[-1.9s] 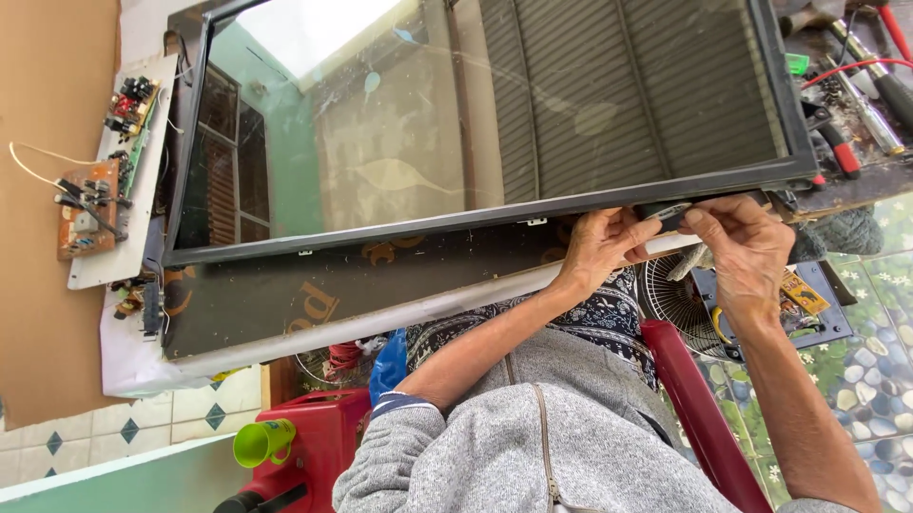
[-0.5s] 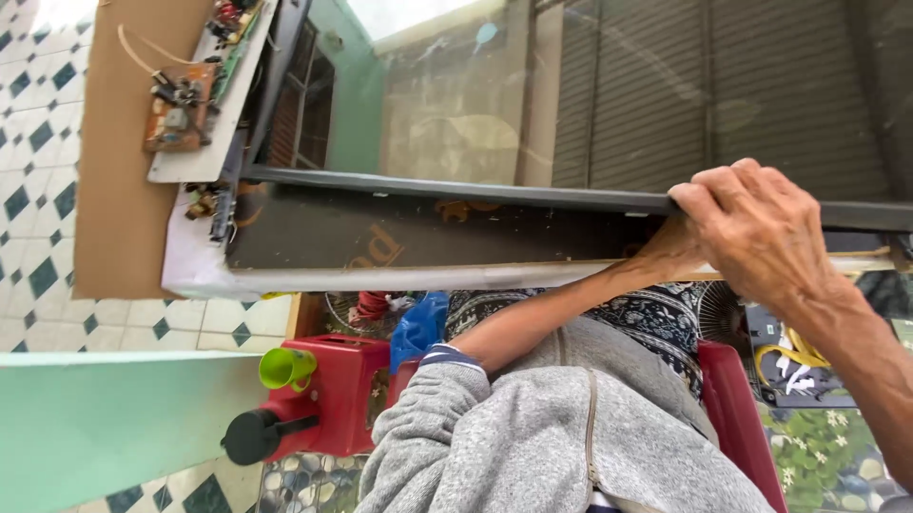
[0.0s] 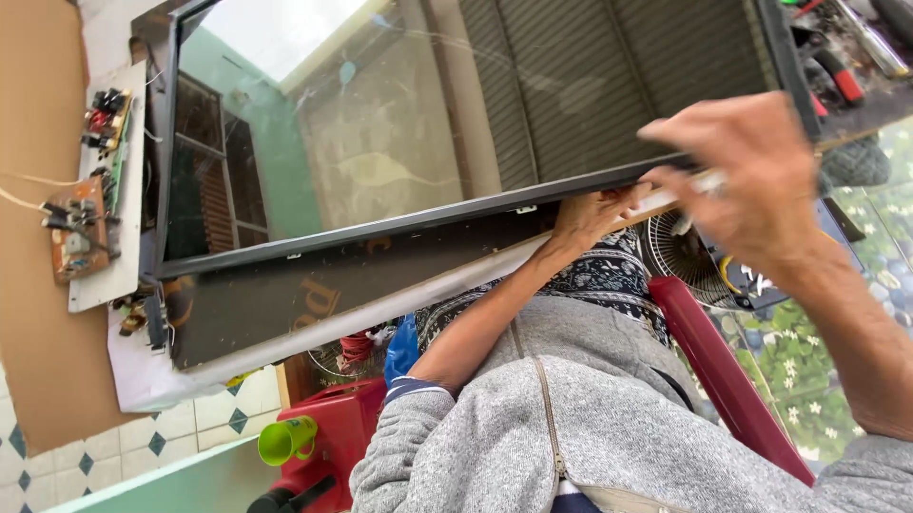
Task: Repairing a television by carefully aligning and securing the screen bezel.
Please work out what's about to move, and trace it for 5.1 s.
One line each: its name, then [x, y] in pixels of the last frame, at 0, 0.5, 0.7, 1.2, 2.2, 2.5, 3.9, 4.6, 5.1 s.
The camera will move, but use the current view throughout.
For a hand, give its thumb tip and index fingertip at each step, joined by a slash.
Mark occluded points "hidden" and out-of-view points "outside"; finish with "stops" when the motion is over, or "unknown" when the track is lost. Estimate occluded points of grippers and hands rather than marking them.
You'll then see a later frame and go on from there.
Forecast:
black-framed flat-screen television: [449, 78] [458, 71] [459, 75] [461, 76] [456, 84] [451, 86] [450, 85] [488, 70] [455, 91]
roll of black electrical tape: hidden [621, 194] [621, 198] [621, 198] [610, 212] [589, 217] [445, 240] [460, 228] [462, 231]
left hand: [643, 191]/[637, 200] [651, 199]/[624, 208] [648, 196]/[626, 203] [653, 204]/[640, 209] [606, 239]/[602, 210] [588, 247]/[583, 211] [447, 251]/[441, 238] [464, 230]/[472, 241] [462, 226]/[467, 231]
right hand: [650, 168]/[660, 121] [762, 128]/[773, 130] [763, 131]/[774, 144] [779, 121]/[780, 154] [783, 121]/[795, 156] [786, 125]/[791, 147] [789, 134]/[790, 164] [792, 159]/[730, 178] [692, 177]/[688, 193]

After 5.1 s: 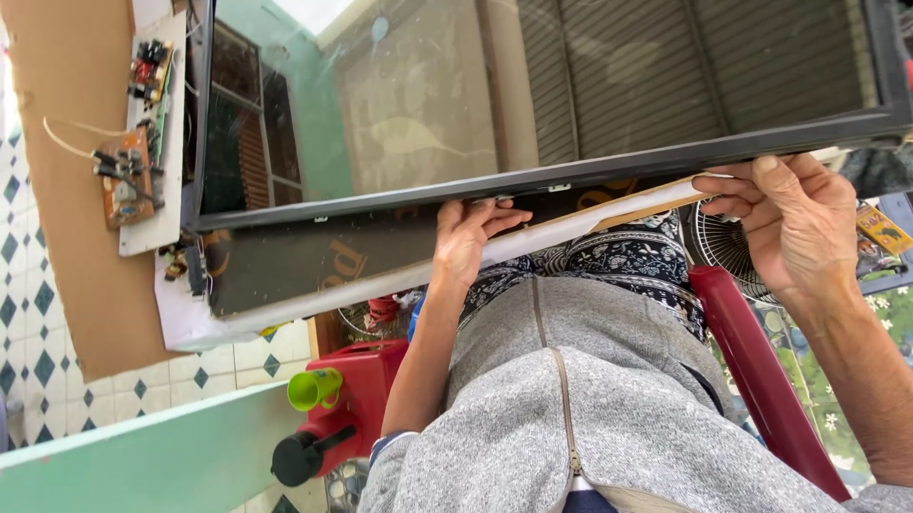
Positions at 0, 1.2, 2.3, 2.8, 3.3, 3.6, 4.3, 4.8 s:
black-framed flat-screen television: [492, 46] [500, 44] [468, 30] stops
right hand: [758, 158]/[751, 176] [730, 163]/[736, 183] [666, 268]/[648, 285] unknown

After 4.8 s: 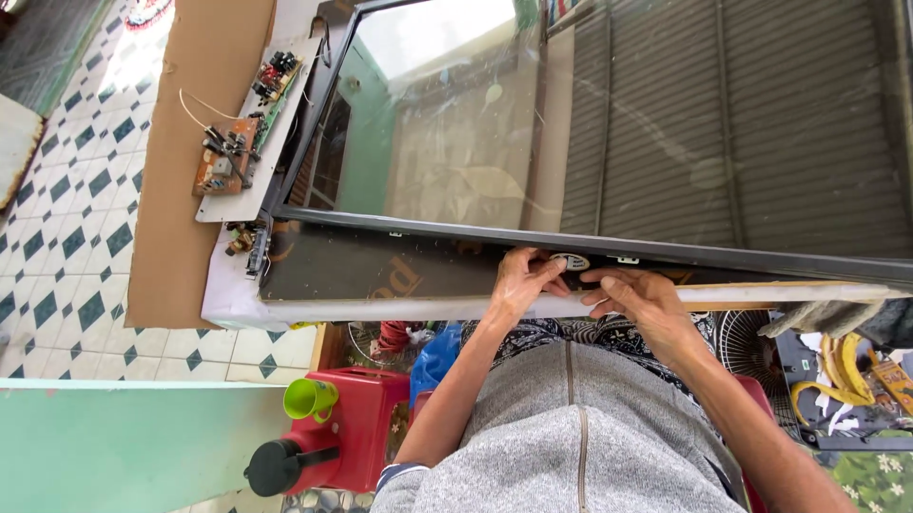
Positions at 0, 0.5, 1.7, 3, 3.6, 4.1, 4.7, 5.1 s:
black-framed flat-screen television: [588, 114] [588, 114] [588, 114] [588, 114] [555, 132] [576, 116] stops
left hand: [566, 262]/[563, 261] [566, 263]/[562, 259] [568, 263]/[558, 270] [568, 257]/[565, 273] [568, 256]/[562, 263] [566, 256]/[565, 245] [556, 263]/[551, 250] [553, 260]/[546, 246]
right hand: [602, 278]/[587, 276] [604, 314]/[597, 293] [648, 309]/[635, 289] [704, 265]/[695, 285] [677, 266]/[669, 234] [623, 306]/[618, 302] [577, 261]/[570, 277] [578, 275]/[568, 288]

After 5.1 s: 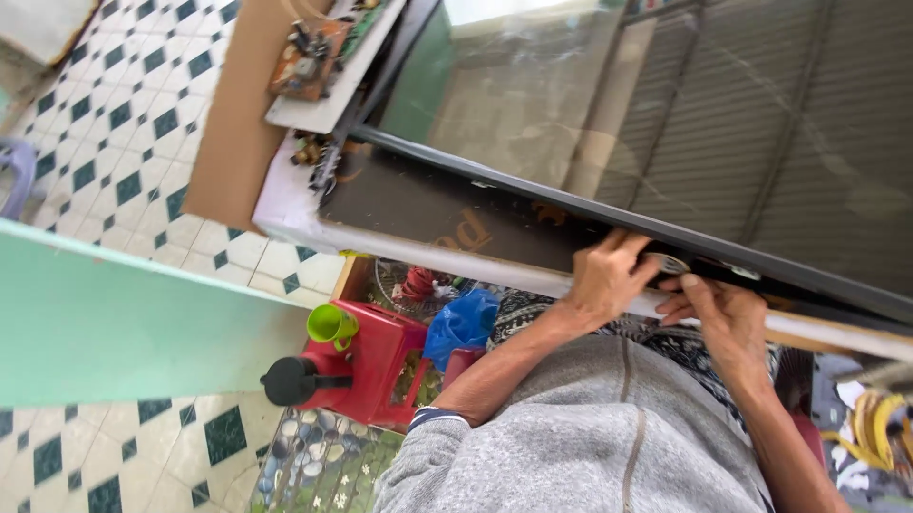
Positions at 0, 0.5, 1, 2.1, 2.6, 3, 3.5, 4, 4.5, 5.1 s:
black-framed flat-screen television: [706, 100] [706, 100] [706, 100] hidden hidden hidden [755, 183] [756, 188] [751, 188] [792, 195]
roll of black electrical tape: [665, 265] [662, 254] [657, 249] [646, 263] [674, 318] [688, 326] [692, 326] [696, 325] [700, 323] [712, 336]
left hand: [655, 252]/[652, 235] [642, 251]/[637, 239] [639, 247]/[634, 240] [628, 255]/[626, 246] [691, 326]/[679, 324] [701, 331]/[689, 329] [700, 336]/[696, 333] [704, 330]/[697, 336] [707, 328]/[702, 337] [706, 330]/[695, 338]
right hand: [686, 275]/[665, 286] [903, 313]/outside outside unknown

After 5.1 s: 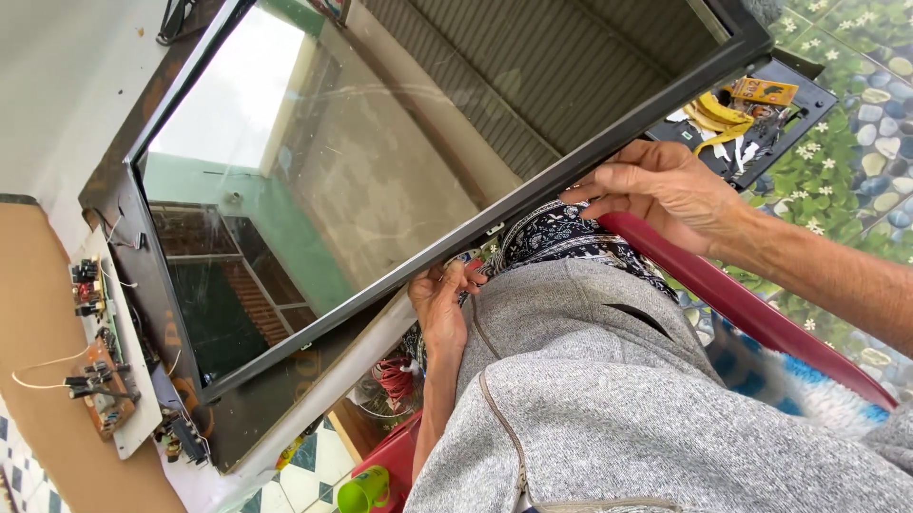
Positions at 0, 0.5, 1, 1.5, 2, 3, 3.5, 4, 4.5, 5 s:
black-framed flat-screen television: [392, 143] [389, 142] [375, 163] [369, 150] [369, 150] [378, 149] [377, 151] [374, 149] [353, 162] [351, 176]
roll of black electrical tape: [468, 261] [455, 263] [462, 262] [465, 261] [464, 261] [449, 268] [453, 268] [454, 266] [461, 262] [466, 262]
right hand: [597, 177]/[600, 179] [607, 156]/[593, 157] [602, 158]/[582, 158] [561, 230]/[529, 216] [564, 209]/[538, 202] [546, 198]/[537, 207] [564, 189]/[558, 192] [682, 144]/[670, 134] [580, 212]/[556, 188] [509, 250]/[498, 235]

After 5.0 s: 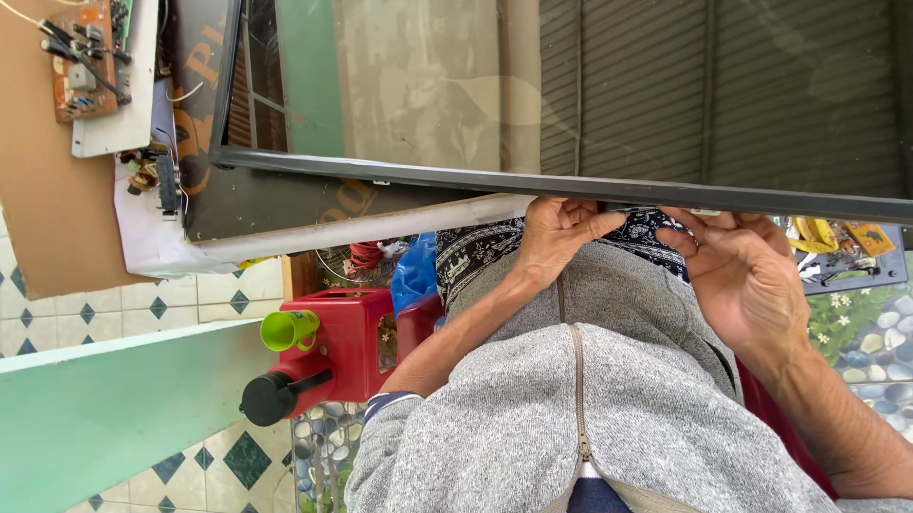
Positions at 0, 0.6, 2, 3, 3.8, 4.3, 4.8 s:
black-framed flat-screen television: [585, 31] [569, 31] [575, 30] [561, 12] outside [612, 15] [615, 13]
roll of black electrical tape: [616, 211] [622, 213] [595, 212] [559, 212] [570, 213] [571, 206] [555, 201]
left hand: [620, 223]/[608, 205] [605, 213]/[601, 206] [578, 220]/[570, 205] [543, 213]/[535, 219] [556, 209]/[556, 193] [569, 204]/[571, 196] [553, 211]/[543, 198]
right hand: [705, 238]/[719, 218] [701, 225]/[709, 211] [727, 192]/[704, 190] [729, 189]/[709, 187] [664, 198]/[648, 193] [649, 191]/[629, 193] [636, 184]/[625, 188]

